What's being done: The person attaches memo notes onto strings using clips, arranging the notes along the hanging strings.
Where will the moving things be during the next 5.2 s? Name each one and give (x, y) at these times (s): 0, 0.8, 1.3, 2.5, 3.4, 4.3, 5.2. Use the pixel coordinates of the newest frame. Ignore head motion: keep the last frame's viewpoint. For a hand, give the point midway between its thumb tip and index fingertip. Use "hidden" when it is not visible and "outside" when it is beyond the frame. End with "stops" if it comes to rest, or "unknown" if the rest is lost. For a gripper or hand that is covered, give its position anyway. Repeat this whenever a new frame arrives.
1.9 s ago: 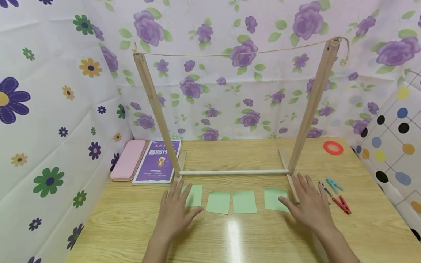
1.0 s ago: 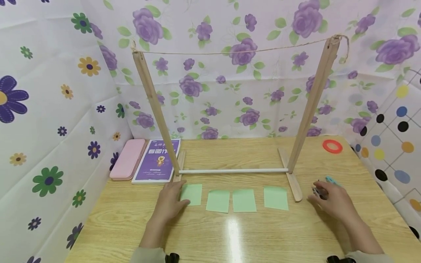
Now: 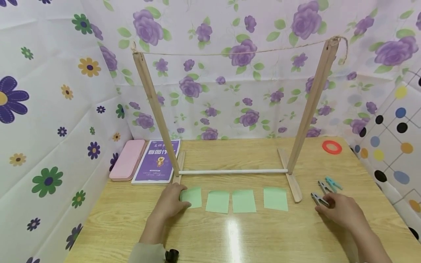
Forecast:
green memo note: (191, 197) (193, 188) (191, 176) (187, 160) (182, 133) (174, 113) (171, 101)
gray clothespin: (320, 199) (309, 191) (294, 187) (263, 157) (234, 106) (199, 40) (165, 43)
left hand: (187, 195) (184, 189) (183, 179) (177, 163) (171, 140) (164, 122) (161, 111)
right hand: (313, 201) (304, 188) (291, 181) (263, 151) (236, 101) (200, 32) (163, 33)

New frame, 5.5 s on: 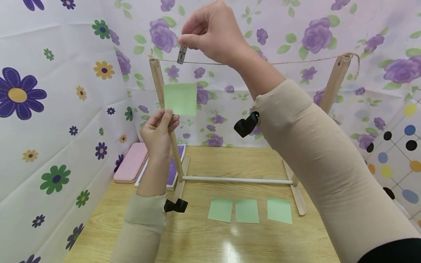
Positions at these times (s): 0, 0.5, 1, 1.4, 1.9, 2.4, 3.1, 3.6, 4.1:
green memo note: (180, 99) (178, 90) (176, 87) (176, 86) (177, 86) (176, 88) stops
gray clothespin: (182, 53) (178, 59) (175, 64) stops
left hand: (169, 109) (166, 101) (164, 99) (163, 99) (164, 99) (167, 103) (178, 137) (185, 166) (199, 183)
right hand: (180, 43) (174, 49) (170, 55) (168, 59) (170, 40) (188, 61) (227, 115) (258, 155) (283, 180)

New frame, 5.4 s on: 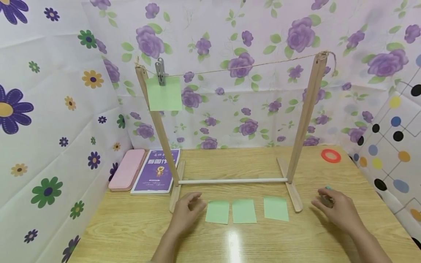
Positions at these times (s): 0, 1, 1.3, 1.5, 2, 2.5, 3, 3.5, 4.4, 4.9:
green memo note: (217, 212) (215, 211) (215, 211) (214, 211) (211, 207) (210, 200) (208, 192) (203, 181) (203, 159) (204, 142)
gray clothespin: (325, 199) (325, 199) (324, 198) (323, 198) (328, 194) (327, 189) (324, 182) (327, 179) (318, 163) (301, 150)
left hand: (202, 196) (203, 215) (206, 214) (207, 213) (202, 211) (204, 198) (202, 192) (199, 185) (200, 166) (199, 150)
right hand: (308, 194) (318, 205) (319, 205) (322, 202) (327, 190) (325, 181) (324, 178) (327, 175) (319, 160) (302, 147)

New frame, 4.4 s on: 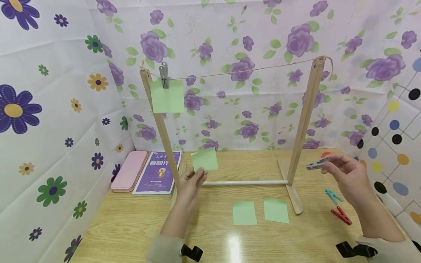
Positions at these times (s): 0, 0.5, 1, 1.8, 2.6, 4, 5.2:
green memo note: (205, 160) (206, 143) (205, 132) (210, 117) (208, 106) (203, 98) (200, 96)
gray clothespin: (317, 164) (300, 151) (287, 133) (252, 106) (226, 78) (204, 72) (199, 77)
left hand: (201, 167) (201, 151) (202, 141) (203, 128) (200, 120) (193, 114) (190, 111)
right hand: (318, 162) (301, 149) (289, 130) (255, 103) (228, 71) (198, 64) (193, 73)

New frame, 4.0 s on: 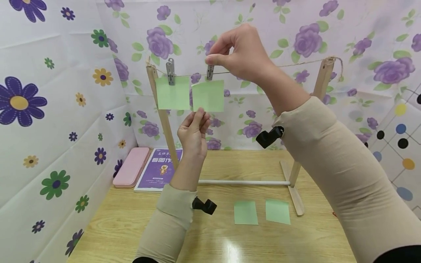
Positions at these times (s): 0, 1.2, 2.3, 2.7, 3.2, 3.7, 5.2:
gray clothespin: (210, 70) (206, 74) (206, 80) stops
left hand: (198, 112) (196, 109) (198, 113) (199, 114) (198, 125) (205, 158) (237, 205)
right hand: (205, 61) (200, 71) (216, 67) (226, 97) (244, 131) (264, 160) (314, 187)

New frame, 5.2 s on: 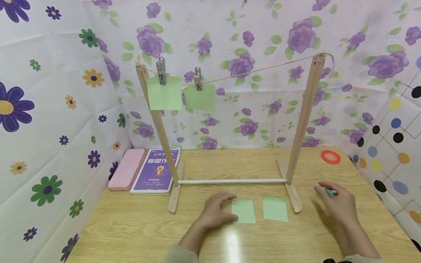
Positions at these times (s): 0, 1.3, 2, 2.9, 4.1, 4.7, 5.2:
green memo note: (243, 212) (237, 215) (236, 204) (229, 186) (229, 162) (231, 146) (234, 132)
blue clothespin: (330, 193) (328, 196) (326, 190) (324, 182) (320, 156) (314, 146) (301, 135)
left hand: (234, 204) (229, 215) (226, 205) (219, 186) (222, 167) (223, 153) (226, 140)
right hand: (311, 184) (323, 197) (321, 190) (321, 180) (320, 155) (316, 144) (304, 132)

